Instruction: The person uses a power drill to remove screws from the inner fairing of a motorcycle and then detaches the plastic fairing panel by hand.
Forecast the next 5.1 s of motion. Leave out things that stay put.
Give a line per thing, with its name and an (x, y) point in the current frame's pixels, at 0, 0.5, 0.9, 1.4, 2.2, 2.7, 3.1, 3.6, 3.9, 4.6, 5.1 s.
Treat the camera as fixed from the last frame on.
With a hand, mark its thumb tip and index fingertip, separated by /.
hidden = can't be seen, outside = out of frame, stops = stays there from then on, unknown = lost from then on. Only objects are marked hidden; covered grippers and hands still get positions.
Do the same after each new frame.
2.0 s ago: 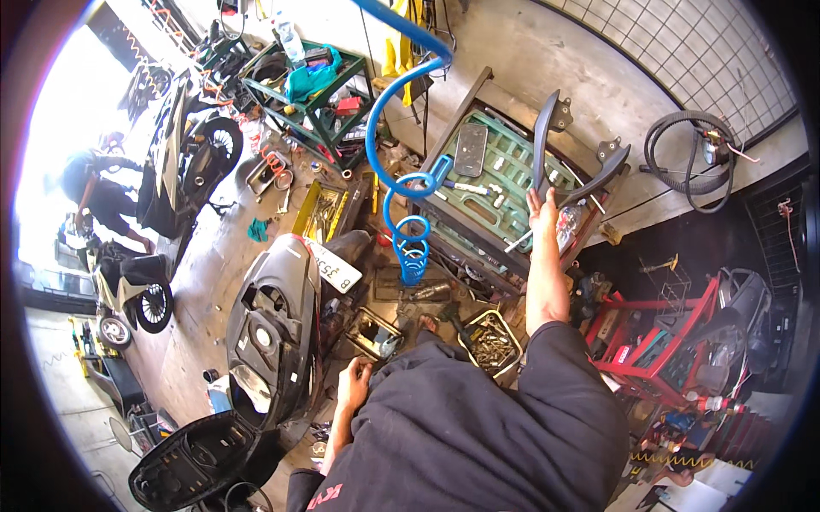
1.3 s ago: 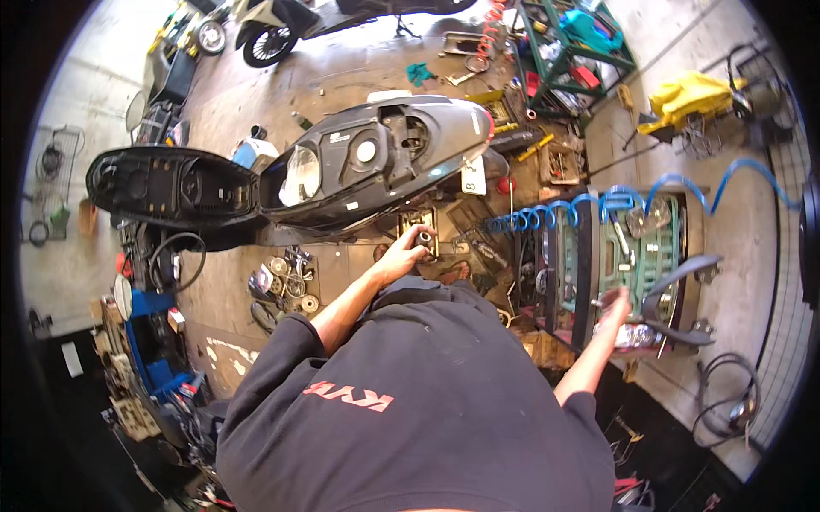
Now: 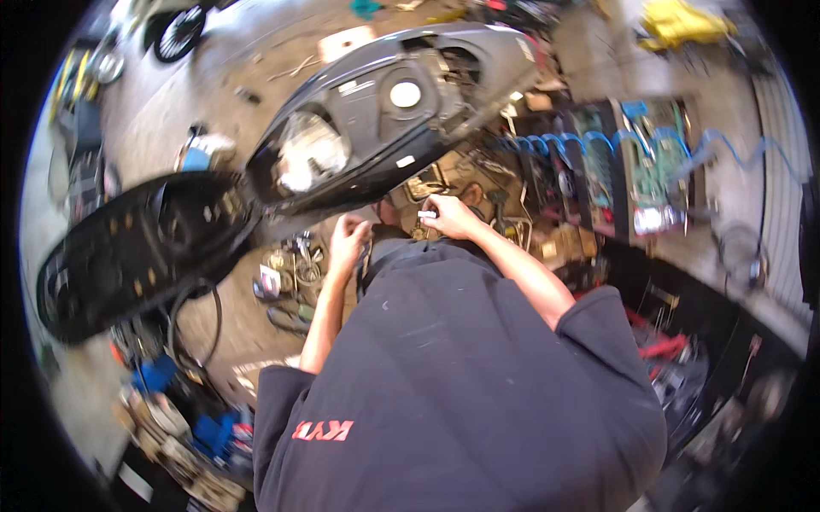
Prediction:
small metal socket: (427, 215) (492, 279) (495, 303) (528, 281) (476, 169) hidden hidden hidden hidden hidden hidden
left hand: (368, 222)/(365, 223) (336, 219)/(333, 218) (375, 241)/(372, 239) (404, 269)/(398, 265) (360, 228)/(357, 224) (317, 206)/(316, 204) (308, 222)/(307, 221) (303, 192)/(303, 189) (329, 190)/(329, 188) (392, 126)/(398, 113) (447, 111)/(445, 105)
right hand: (426, 221)/(430, 211) (491, 272)/(494, 273) (502, 302)/(503, 300) (527, 278)/(524, 280) (476, 165)/(477, 158) (445, 133)/(452, 134) (439, 139)/(453, 134) (437, 133)/(451, 134) (429, 118)/(444, 126) (428, 123)/(444, 130) (429, 127)/(440, 124)

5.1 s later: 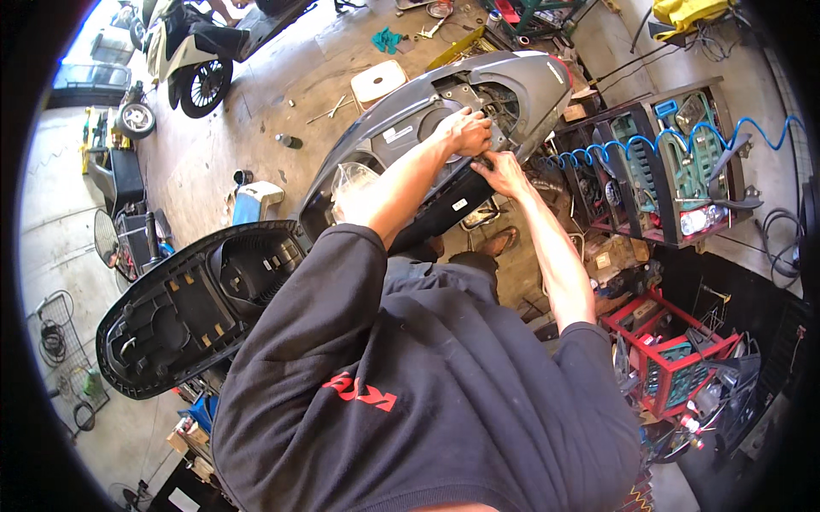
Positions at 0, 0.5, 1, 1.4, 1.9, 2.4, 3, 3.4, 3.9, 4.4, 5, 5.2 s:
glossy dark gray side fairing: (372, 119) (372, 119) (372, 119) (372, 119) (372, 119) (372, 119) (372, 119) (372, 119) (372, 119) (372, 119) (390, 124) (396, 123)
left hand: (488, 145)/(485, 138) (483, 116)/(466, 122) (489, 119)/(474, 126) (479, 112)/(462, 114) (468, 107)/(450, 108) (475, 112)/(458, 113) (476, 112)/(457, 112) (476, 113)/(456, 116) (483, 118)/(466, 124) (487, 121)/(473, 128) (432, 106)/(441, 99) (440, 109)/(444, 102)
right hand: (473, 164)/(484, 159) (476, 167)/(483, 160) (484, 171)/(491, 171) (476, 164)/(479, 161) (470, 165)/(476, 165) (475, 166)/(479, 164) (475, 167)/(480, 166) (476, 167)/(477, 162) (482, 165)/(483, 160) (486, 170)/(489, 170) (442, 121)/(457, 100) (436, 117)/(452, 103)

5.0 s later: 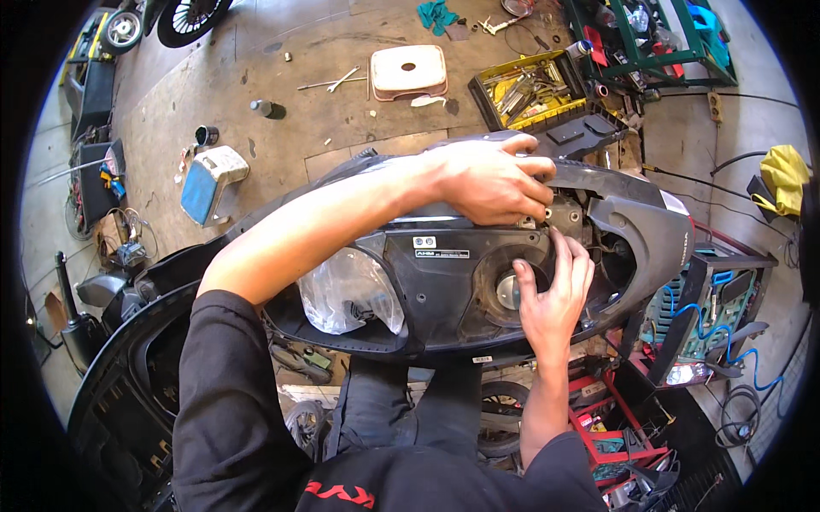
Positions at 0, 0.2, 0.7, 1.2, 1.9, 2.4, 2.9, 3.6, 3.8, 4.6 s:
glossy dark gray side fairing: (429, 211) (439, 213) (440, 212) (442, 213) (445, 221) (445, 215) (446, 218) (429, 200) (429, 200) (409, 197)
left hand: (516, 221)/(533, 216) (524, 230)/(535, 220) (529, 234)/(524, 216) (529, 231)/(526, 218) (525, 230)/(528, 220) (536, 229)/(534, 217) (529, 227)/(533, 215) (400, 240)/(408, 225) (402, 235)/(406, 216) (384, 230)/(372, 223)
right hand: (523, 263)/(560, 236) (515, 248)/(548, 231) (524, 260)/(552, 256) (526, 259)/(551, 251) (526, 261)/(554, 257) (509, 246)/(545, 250) (513, 263)/(542, 263) (534, 274)/(552, 247) (532, 282)/(553, 249) (511, 230)/(520, 220)

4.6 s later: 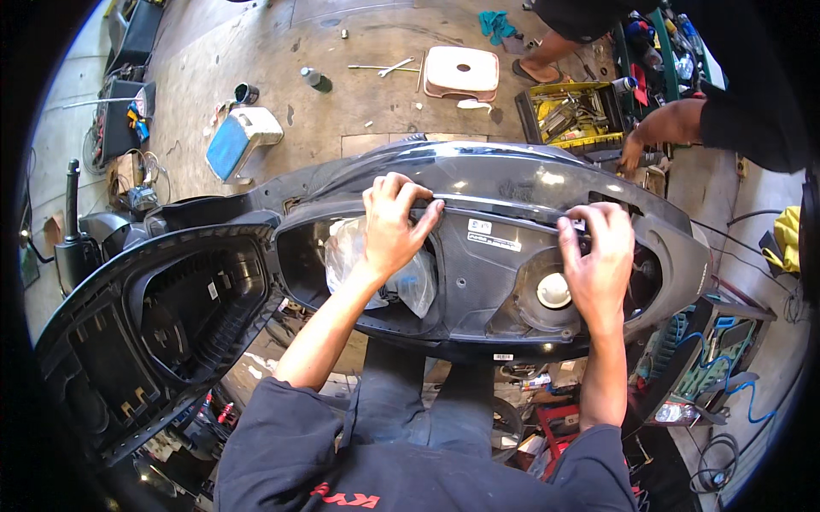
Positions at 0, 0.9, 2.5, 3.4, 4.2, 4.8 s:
dark side fairing with white sticker: (461, 353) (461, 353) (461, 353) (445, 348) (455, 351) (442, 362)
glossy dark gray side fairing: (474, 177) (431, 175) (448, 180) (457, 150) stops
left hand: (438, 205)/(427, 197) (327, 207)/(318, 206) (437, 274)/(428, 270) (297, 281)/(307, 267) (296, 296)/(304, 298) (277, 308)/(297, 310)
right hand: (566, 224)/(575, 217) (504, 215)/(529, 210) (485, 209)/(520, 209) (582, 323)/(586, 324) (569, 332)/(576, 346) (558, 321)/(577, 322)

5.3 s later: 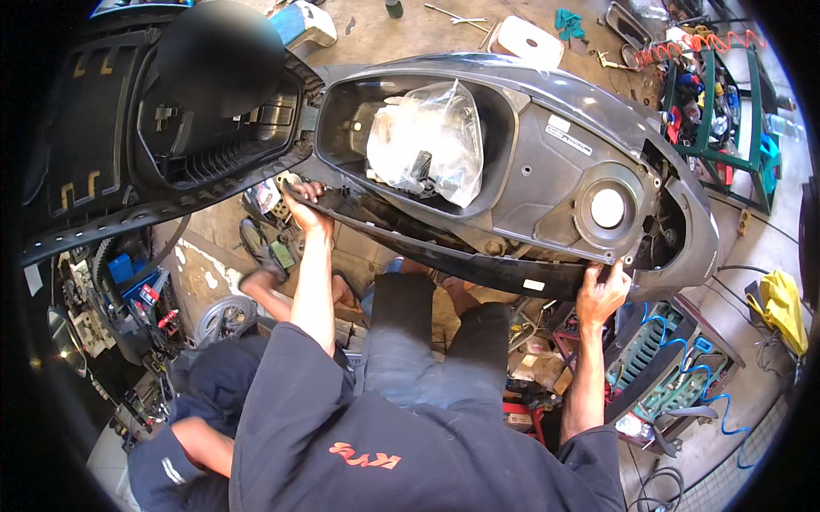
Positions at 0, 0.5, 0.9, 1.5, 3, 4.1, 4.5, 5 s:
dark side fairing with white sticker: (455, 264) (449, 264) (448, 265) (452, 268) (450, 257) (453, 244) (458, 241) (459, 238)
left hand: (282, 183)/(302, 195) (283, 186)/(303, 197) (284, 187)/(302, 198) (287, 183)/(303, 194) (290, 174)/(299, 170) (320, 210)/(320, 194) (365, 283)/(366, 275) (376, 350)/(375, 340)
right hand: (593, 262)/(610, 260) (595, 265)/(611, 265) (593, 267)/(612, 259) (587, 269)/(601, 278) (589, 262)/(601, 265) (587, 249)/(609, 249) (587, 240)/(604, 246) (555, 321)/(578, 307)

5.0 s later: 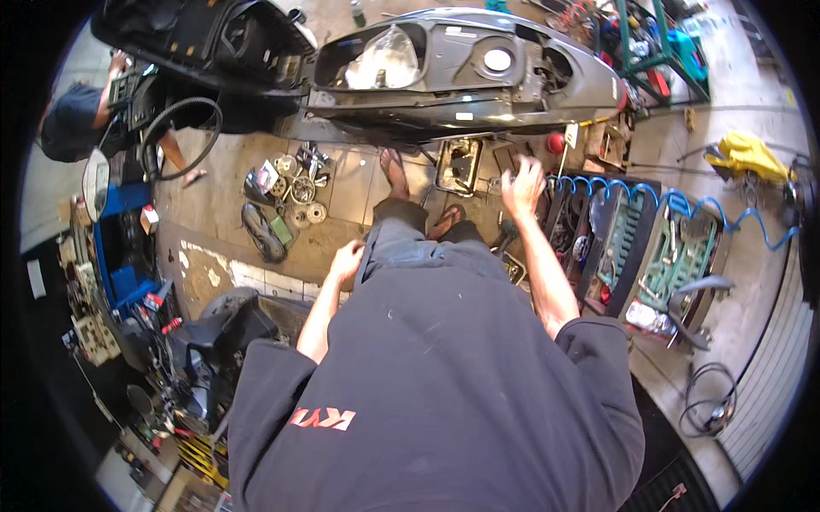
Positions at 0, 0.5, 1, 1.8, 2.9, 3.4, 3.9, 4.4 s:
glossy dark gray side fairing: (436, 15) (436, 15) (436, 15) (436, 15) (398, 48) (399, 50) (394, 42) (385, 44)
left hand: (365, 245)/(364, 241) (323, 209)/(329, 207) (89, 336)/(92, 302) (280, 144)/(283, 146) (355, 79)/(356, 73) stops
right hand: (509, 175)/(525, 160) (481, 296)/(488, 300) (389, 194)/(396, 191) (387, 153)/(391, 152) (373, 176)/(377, 177) (388, 20)/(387, 24) (333, 44)/(339, 53) (326, 49)/(337, 59)

